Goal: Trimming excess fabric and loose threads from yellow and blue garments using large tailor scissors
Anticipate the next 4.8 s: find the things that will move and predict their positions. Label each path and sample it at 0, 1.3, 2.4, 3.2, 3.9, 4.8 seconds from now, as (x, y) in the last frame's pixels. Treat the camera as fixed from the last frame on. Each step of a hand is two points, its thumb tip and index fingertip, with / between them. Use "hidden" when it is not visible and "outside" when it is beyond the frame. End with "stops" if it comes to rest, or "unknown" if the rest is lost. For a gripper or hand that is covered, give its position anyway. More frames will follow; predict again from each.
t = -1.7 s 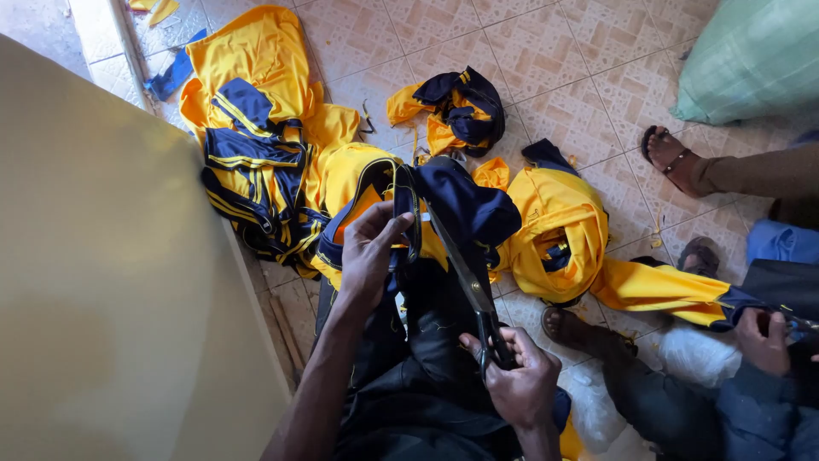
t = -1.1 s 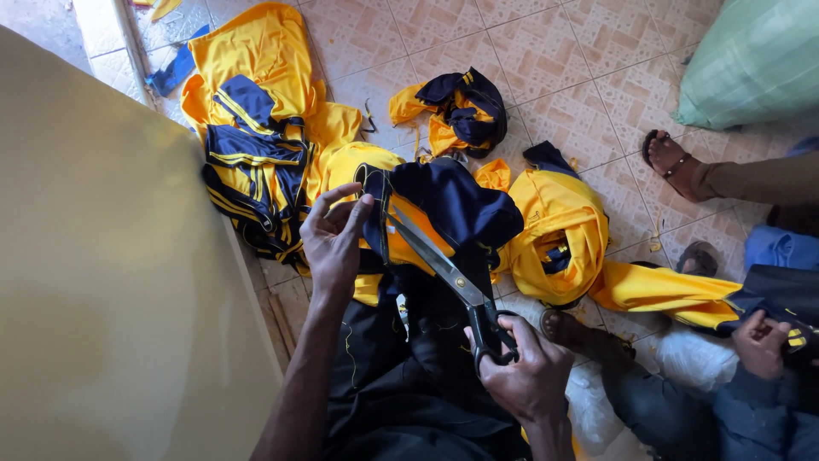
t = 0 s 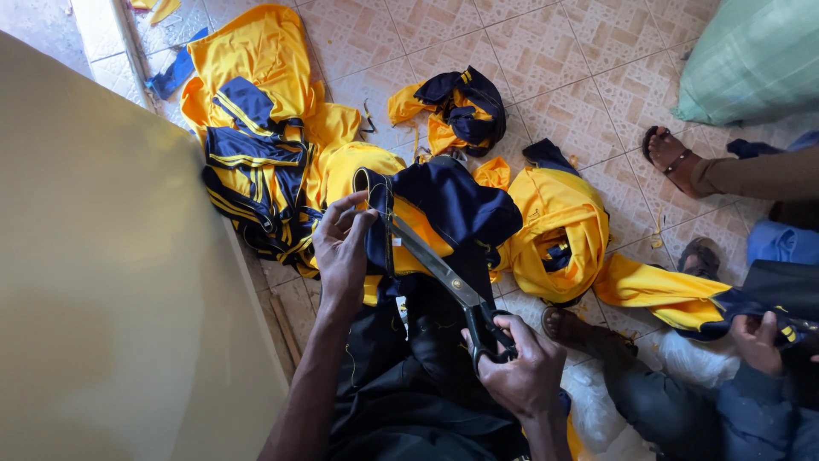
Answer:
large black-handled tailor scissors: (459, 287) (470, 280) (525, 227) (538, 267) (518, 305) (540, 292)
yellow and navy V-neck jersey: (416, 218) (407, 224) (426, 235) (429, 233) (418, 218) (421, 217)
left hand: (373, 214)/(368, 194) (311, 192)/(317, 193) (447, 213)/(442, 190) (419, 225)/(422, 211) (453, 228)/(449, 225) (484, 225)/(478, 216)
right hand: (473, 335)/(493, 322) (486, 331)/(501, 319) (493, 287)/(504, 279) (528, 322)/(545, 311) (519, 364)/(541, 357) (535, 356)/(548, 344)

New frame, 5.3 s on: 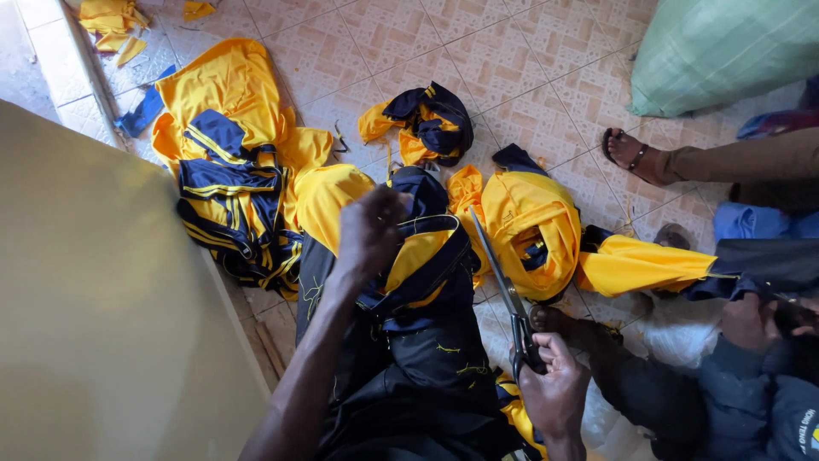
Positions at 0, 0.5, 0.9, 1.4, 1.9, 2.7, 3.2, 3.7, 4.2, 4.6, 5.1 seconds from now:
large black-handled tailor scissors: (509, 295) (478, 254) (563, 202) (497, 264) (414, 311) (389, 307) (424, 293) (412, 310) (397, 308) (395, 304) (403, 299)
yellow and navy V-neck jersey: (403, 241) (392, 245) (379, 247) (375, 240) (370, 239) (370, 236) (389, 236) stops
left hand: (401, 209)/(404, 204) (367, 281)/(347, 262) (309, 236)/(296, 230) (315, 236)/(310, 222) (330, 256)/(322, 253) (290, 256)/(279, 227) (353, 241)/(355, 237) (337, 244)/(336, 236) (339, 242)/(338, 239) (341, 247)/(340, 242) (316, 226)/(323, 232)
right hand: (513, 361)/(521, 344) (463, 301)/(481, 302) (511, 281)/(538, 268) (498, 333)/(495, 308) (430, 364)/(442, 370) (402, 361)/(430, 366) (427, 346)/(446, 353) (433, 349)/(445, 365) (432, 335)/(432, 368) (436, 327)/(426, 360) (427, 339)/(432, 359)

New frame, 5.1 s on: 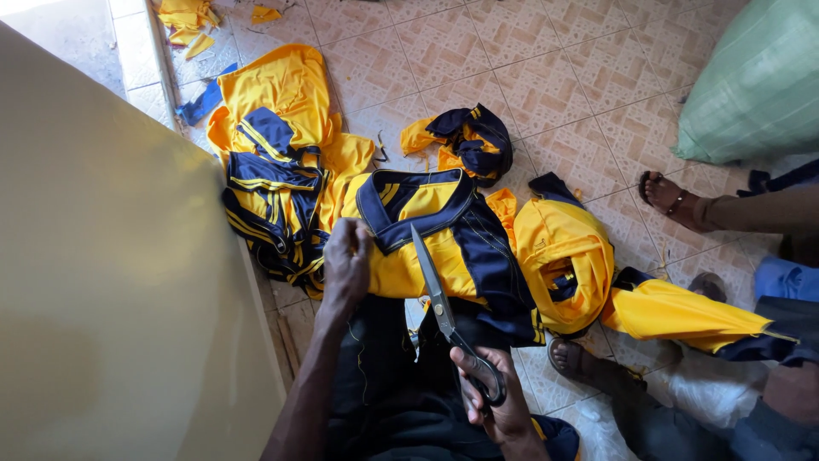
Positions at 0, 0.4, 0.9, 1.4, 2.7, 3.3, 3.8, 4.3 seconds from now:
large black-handled tailor scissors: (442, 311) (453, 306) (489, 293) (523, 260) (557, 271) (573, 240) (511, 260) (442, 298)
yellow and navy V-neck jersey: (433, 246) (433, 246) (427, 247) (438, 257) (448, 284) (428, 275) (423, 271) (420, 269)
left hand: (362, 229)/(368, 236) (371, 237)/(356, 223) (378, 242)/(331, 221) (469, 347)/(480, 319) (455, 243)/(444, 236) (328, 219)/(327, 209) (346, 291)/(322, 251) (338, 256)/(340, 236)
right hand: (462, 354)/(465, 374) (462, 355)/(468, 368) (489, 339)/(491, 348) (489, 308)/(496, 297) (529, 310)/(536, 306) (529, 265)/(550, 281) (488, 304)/(506, 317) (439, 344)/(458, 350)

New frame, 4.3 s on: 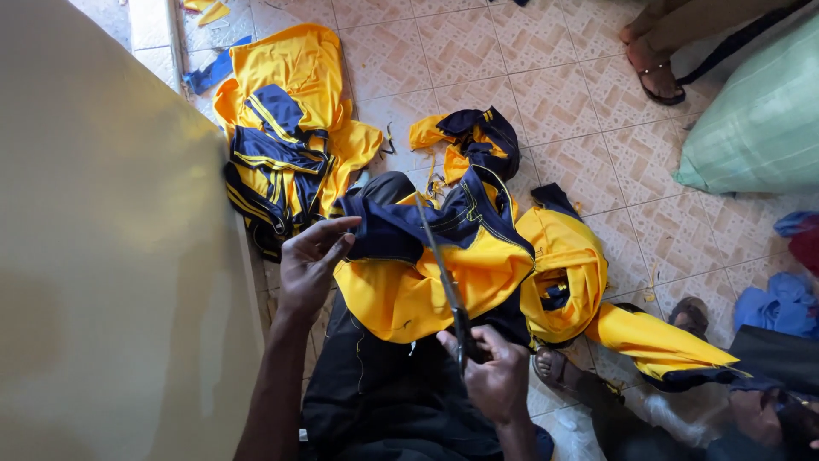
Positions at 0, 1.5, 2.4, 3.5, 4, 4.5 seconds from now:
large black-handled tailor scissors: (452, 295) (415, 324) (416, 320) (416, 319) (431, 316) (427, 321)
left hand: (354, 241)/(358, 221) (350, 230)/(355, 221) (360, 237)/(363, 230) (361, 246)/(363, 243) (346, 260)/(353, 219) (368, 262)/(356, 208)
right hand: (444, 339)/(462, 347) (432, 388)/(436, 393) (447, 366)/(442, 380) (433, 366)/(439, 380) (431, 368)/(461, 368) (427, 373)/(457, 373)

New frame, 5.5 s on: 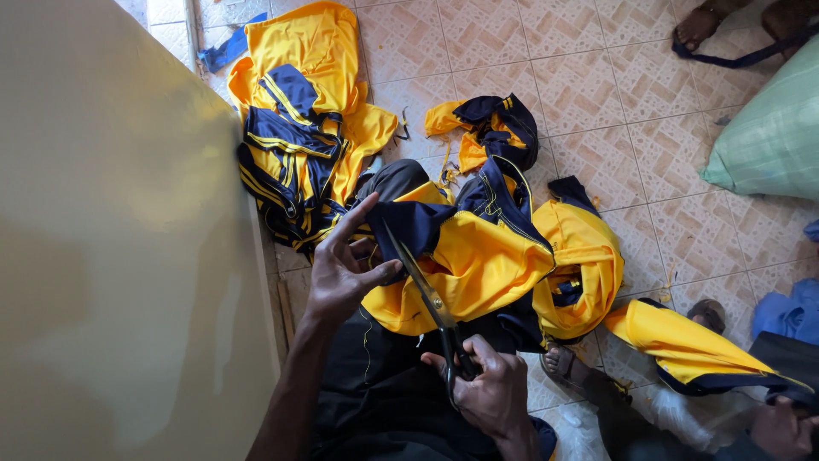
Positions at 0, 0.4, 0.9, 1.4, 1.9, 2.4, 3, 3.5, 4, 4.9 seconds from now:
yellow and navy V-neck jersey: (461, 256) (457, 257) (459, 257) (462, 256) (462, 257) (460, 257) (469, 259) (467, 260) (468, 259) (478, 263)
left hand: (399, 273)/(378, 197) (376, 242)/(368, 200) (389, 260)/(376, 202) (393, 259)/(374, 196) (408, 276)/(383, 194) (381, 239)/(377, 205) (401, 270)/(382, 199) (384, 247)/(374, 207) (399, 267)/(383, 207) (419, 281)/(394, 203)
right hand: (426, 361)/(465, 364) (426, 365)/(462, 366) (427, 362)/(465, 366) (423, 362)/(466, 358) (420, 361)/(465, 356) (426, 363)/(464, 364) (429, 363)/(468, 370) (431, 367)/(469, 372) (428, 369)/(472, 368) (444, 357)/(476, 366)

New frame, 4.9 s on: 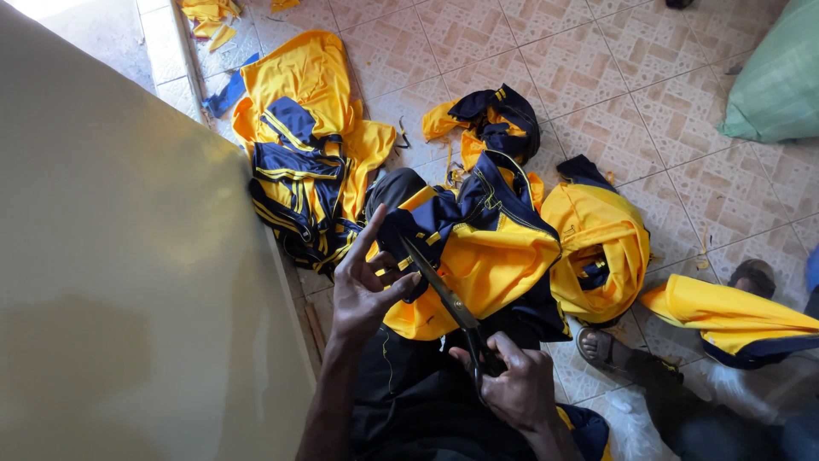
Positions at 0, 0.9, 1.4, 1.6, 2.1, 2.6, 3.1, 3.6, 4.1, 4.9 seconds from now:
large black-handled tailor scissors: (459, 311) (464, 309) (458, 260) (463, 252) (497, 247) (469, 302) (471, 310) (471, 315) (464, 312) (464, 312)
left hand: (418, 284)/(384, 211) (417, 280)/(379, 213) (434, 297)/(432, 258) (415, 275)/(415, 264) (375, 256)/(366, 250) (368, 258)/(369, 250) (370, 270)/(352, 246) (367, 263)/(359, 248) (375, 268)/(358, 257) (382, 268)/(364, 241)
right hand: (456, 356)/(489, 361) (468, 355)/(497, 360) (452, 320)/(465, 304) (462, 314)/(475, 299) (513, 307)/(519, 283) (510, 358)/(508, 335) (513, 364)/(513, 341) (516, 359)/(517, 344) (497, 357)/(501, 348) (499, 358)/(506, 344)

